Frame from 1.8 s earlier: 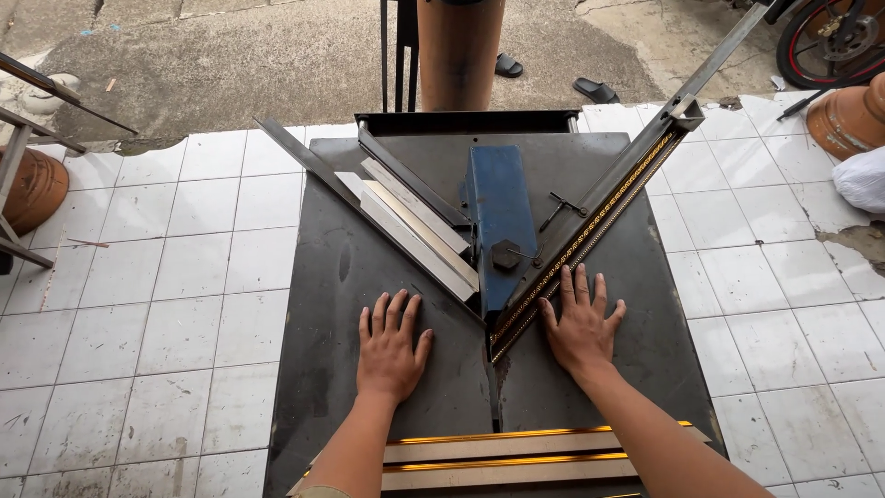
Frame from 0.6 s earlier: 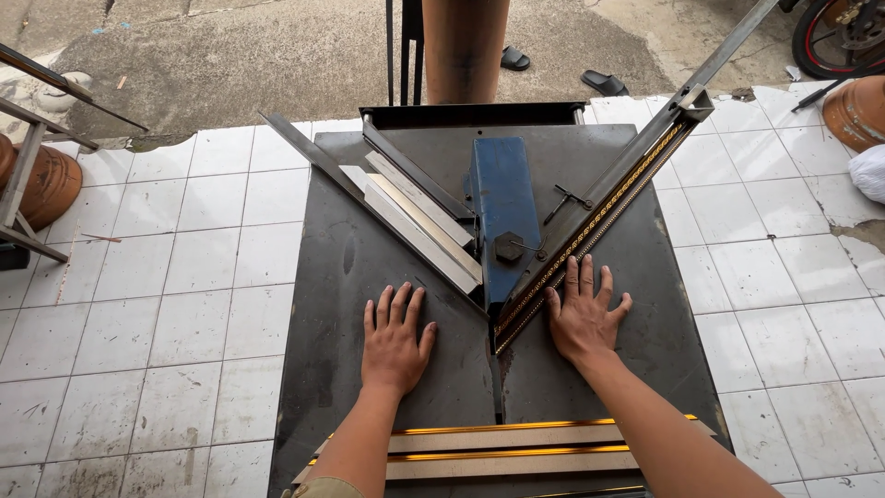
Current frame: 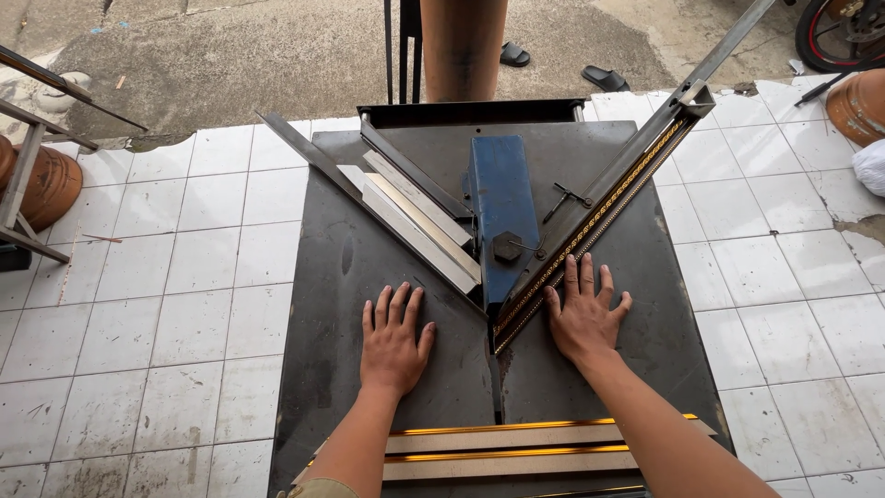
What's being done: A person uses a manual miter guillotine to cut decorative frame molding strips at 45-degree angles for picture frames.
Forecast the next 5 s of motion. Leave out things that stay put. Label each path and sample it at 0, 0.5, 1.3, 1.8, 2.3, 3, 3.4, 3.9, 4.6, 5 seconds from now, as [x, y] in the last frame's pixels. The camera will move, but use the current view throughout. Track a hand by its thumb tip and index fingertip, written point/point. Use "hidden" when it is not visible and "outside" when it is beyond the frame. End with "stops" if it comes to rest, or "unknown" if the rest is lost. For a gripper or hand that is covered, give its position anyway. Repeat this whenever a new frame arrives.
black and gold molding strip: [590, 234] [586, 202] [590, 233] [591, 235] [587, 198] [591, 231] [585, 191] [587, 223] [584, 189] [590, 231]
black sliding miter cutter table: [495, 317] [492, 283] [493, 317] [495, 318] [492, 280] [494, 315] [491, 269] [492, 305] [492, 267] [495, 312]
right hand: [550, 288]/[570, 259] [544, 257]/[563, 231] [545, 289]/[568, 259] [545, 289]/[568, 260] [541, 251]/[563, 226] [545, 284]/[568, 258] [539, 241]/[561, 216] [542, 273]/[563, 247] [540, 241]/[560, 216] [545, 277]/[567, 252]

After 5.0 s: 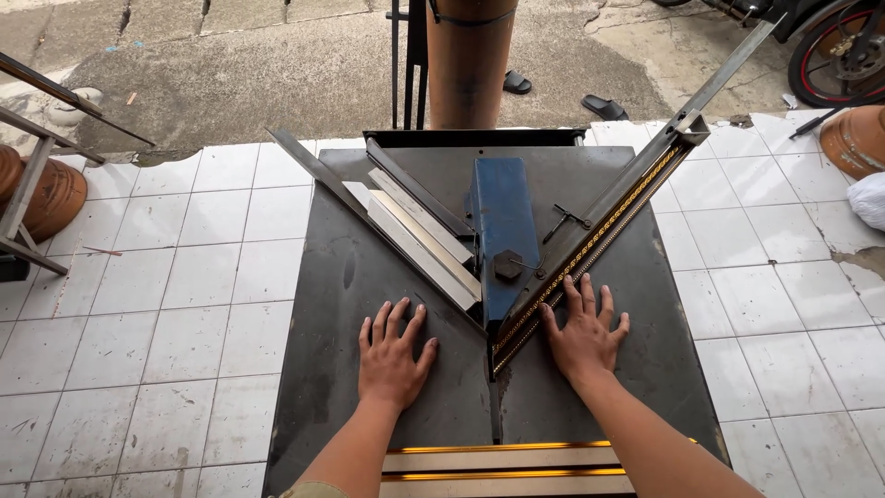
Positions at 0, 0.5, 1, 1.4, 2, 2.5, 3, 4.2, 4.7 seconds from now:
black and gold molding strip: [588, 259] [589, 260] [581, 214] [585, 254] [594, 269] [615, 348] [643, 386] [483, 484] [479, 487]
black sliding miter cutter table: [492, 338] [491, 341] [489, 287] [491, 332] [492, 347] stops
left hand: [433, 339]/[423, 307] [432, 346]/[422, 314] [434, 293]/[424, 265] [433, 333]/[422, 301] [444, 409]/[435, 385] [477, 432]/[468, 390] [446, 386]/[497, 381] outside/[467, 493] outside
right hand: [543, 304]/[565, 279] [544, 310]/[566, 285] [538, 260]/[560, 238] [542, 296]/[564, 272] [538, 374]/[529, 321] [522, 382]/[502, 369] [520, 390]/[506, 370] outside/[541, 469] outside

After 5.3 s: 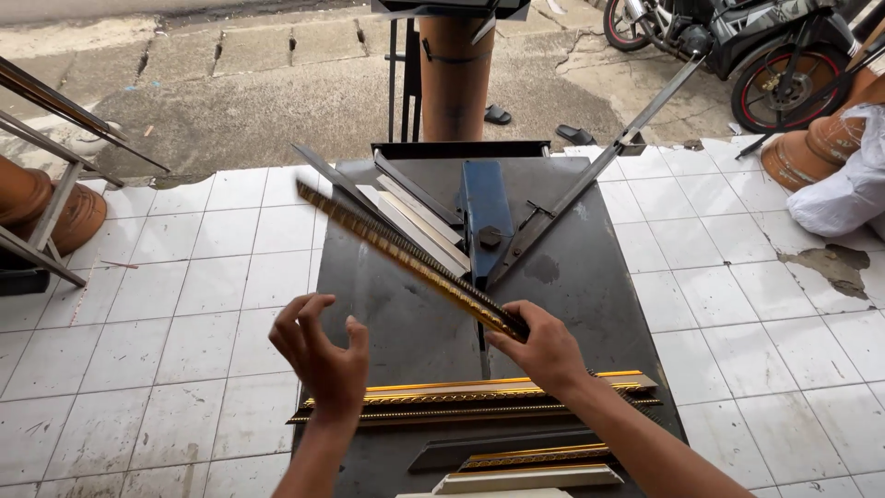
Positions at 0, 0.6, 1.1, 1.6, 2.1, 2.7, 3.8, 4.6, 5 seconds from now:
black and gold molding strip: [422, 266] [463, 311] [442, 386] [411, 329] [402, 276] [386, 239] stops
short cream molding piece: [528, 479] [528, 479] [508, 456] [475, 466] stops
short white molding piece: [487, 494] [487, 494] [448, 464] [411, 467] stops
left hand: [363, 330]/[367, 312] [448, 356]/[428, 326] [392, 424]/[384, 391] [355, 339]/[360, 314] [443, 329]/[415, 303] [435, 278]/[402, 253] [445, 289]/[408, 254] stops
right hand: [485, 345]/[492, 324] [482, 390]/[471, 372] [486, 483]/[460, 464] [531, 359]/[534, 331] [479, 343]/[484, 323] [550, 284]/[562, 266] stops

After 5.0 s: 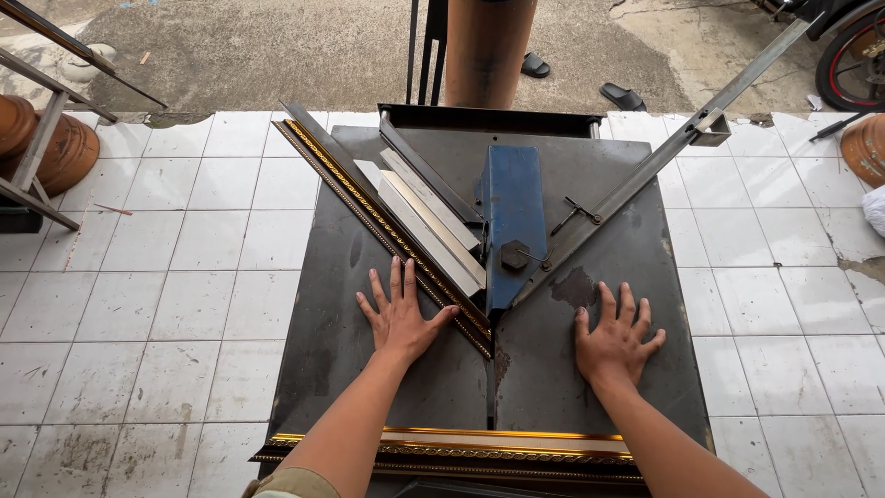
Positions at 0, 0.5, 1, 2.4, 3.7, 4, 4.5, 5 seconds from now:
black and gold molding strip: [384, 235] [386, 237] [394, 196] hidden [388, 237] [388, 238] [388, 235] [395, 200]
black sliding miter cutter table: [495, 326] [496, 329] [497, 276] [495, 325] [496, 326] [495, 326] [496, 325] [497, 277]
left hand: [455, 310]/[412, 260] [456, 307]/[413, 258] [460, 263]/[416, 220] unknown
right hand: [585, 312]/[604, 288] [586, 312]/[604, 288] [581, 267]/[599, 246] [588, 312]/[604, 288] [587, 308]/[604, 285] [587, 312]/[604, 289] [588, 313]/[605, 290] [583, 269]/[600, 249]

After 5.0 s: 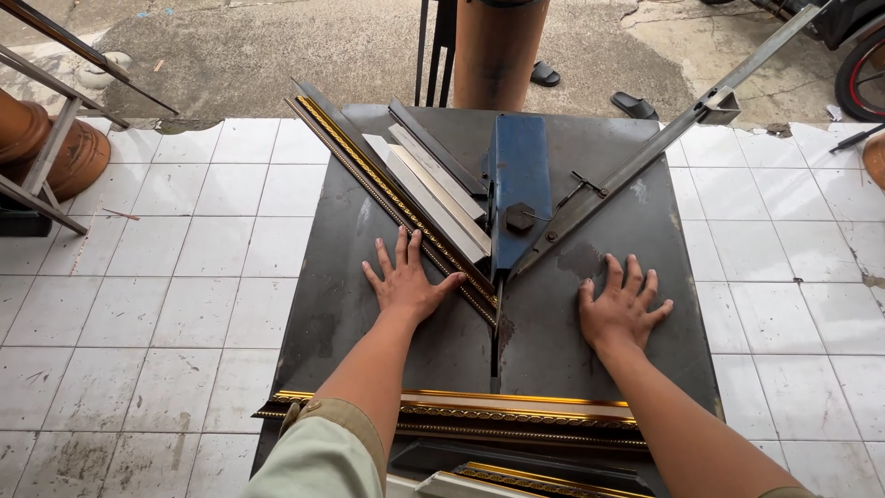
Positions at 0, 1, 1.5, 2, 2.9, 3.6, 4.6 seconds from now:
black and gold molding strip: [393, 208] [385, 248] [386, 248] [389, 246] [388, 241] [340, 378] [628, 289]
black sliding miter cutter table: [499, 289] [496, 340] [499, 339] [500, 338] [498, 334] [496, 349] [496, 349]
left hand: [463, 276]/[418, 232] [459, 323]/[414, 272] [458, 322]/[414, 272] [460, 317]/[414, 269] [456, 322]/[418, 276] [479, 333]/[469, 320] [611, 323]/[596, 303]
right hand: [591, 283]/[609, 261] [594, 330]/[614, 304] [594, 330]/[614, 304] [593, 324]/[613, 298] [590, 325]/[613, 298] [567, 325]/[523, 309] [529, 411]/[529, 371]

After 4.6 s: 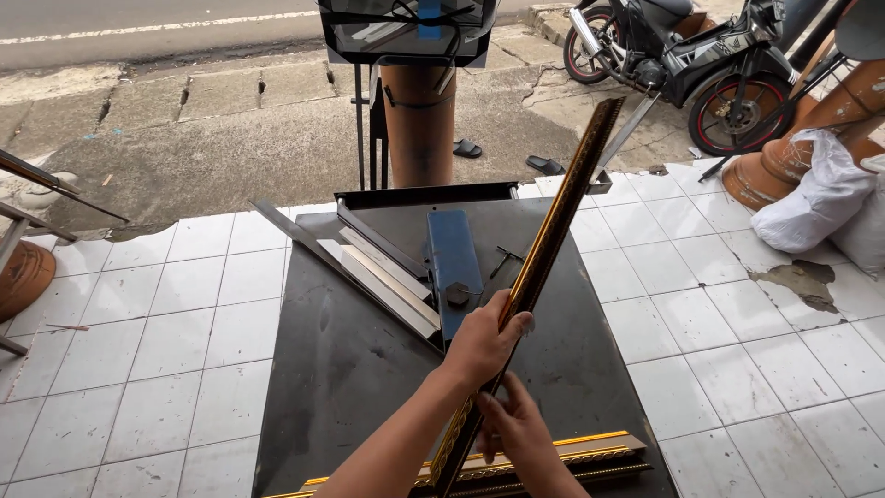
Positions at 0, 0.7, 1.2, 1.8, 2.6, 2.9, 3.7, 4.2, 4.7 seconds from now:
black and gold molding strip: [528, 290] [533, 283] [527, 280] [525, 282] [524, 278] [517, 251] [524, 281] [524, 281] [519, 262]
black sliding miter cutter table: [449, 367] [449, 367] [451, 354] [451, 354] [450, 344] [444, 309] [449, 353] [450, 352] [444, 325]
left hand: [519, 314]/[510, 305] [401, 360]/[383, 329] unknown
right hand: [478, 395]/[477, 371] [493, 329]/[524, 321] [496, 332]/[514, 303] [487, 340]/[511, 304] [487, 334]/[508, 298] [481, 302]/[500, 272] [487, 338]/[509, 305] [487, 339]/[508, 306] [482, 316]/[503, 285]

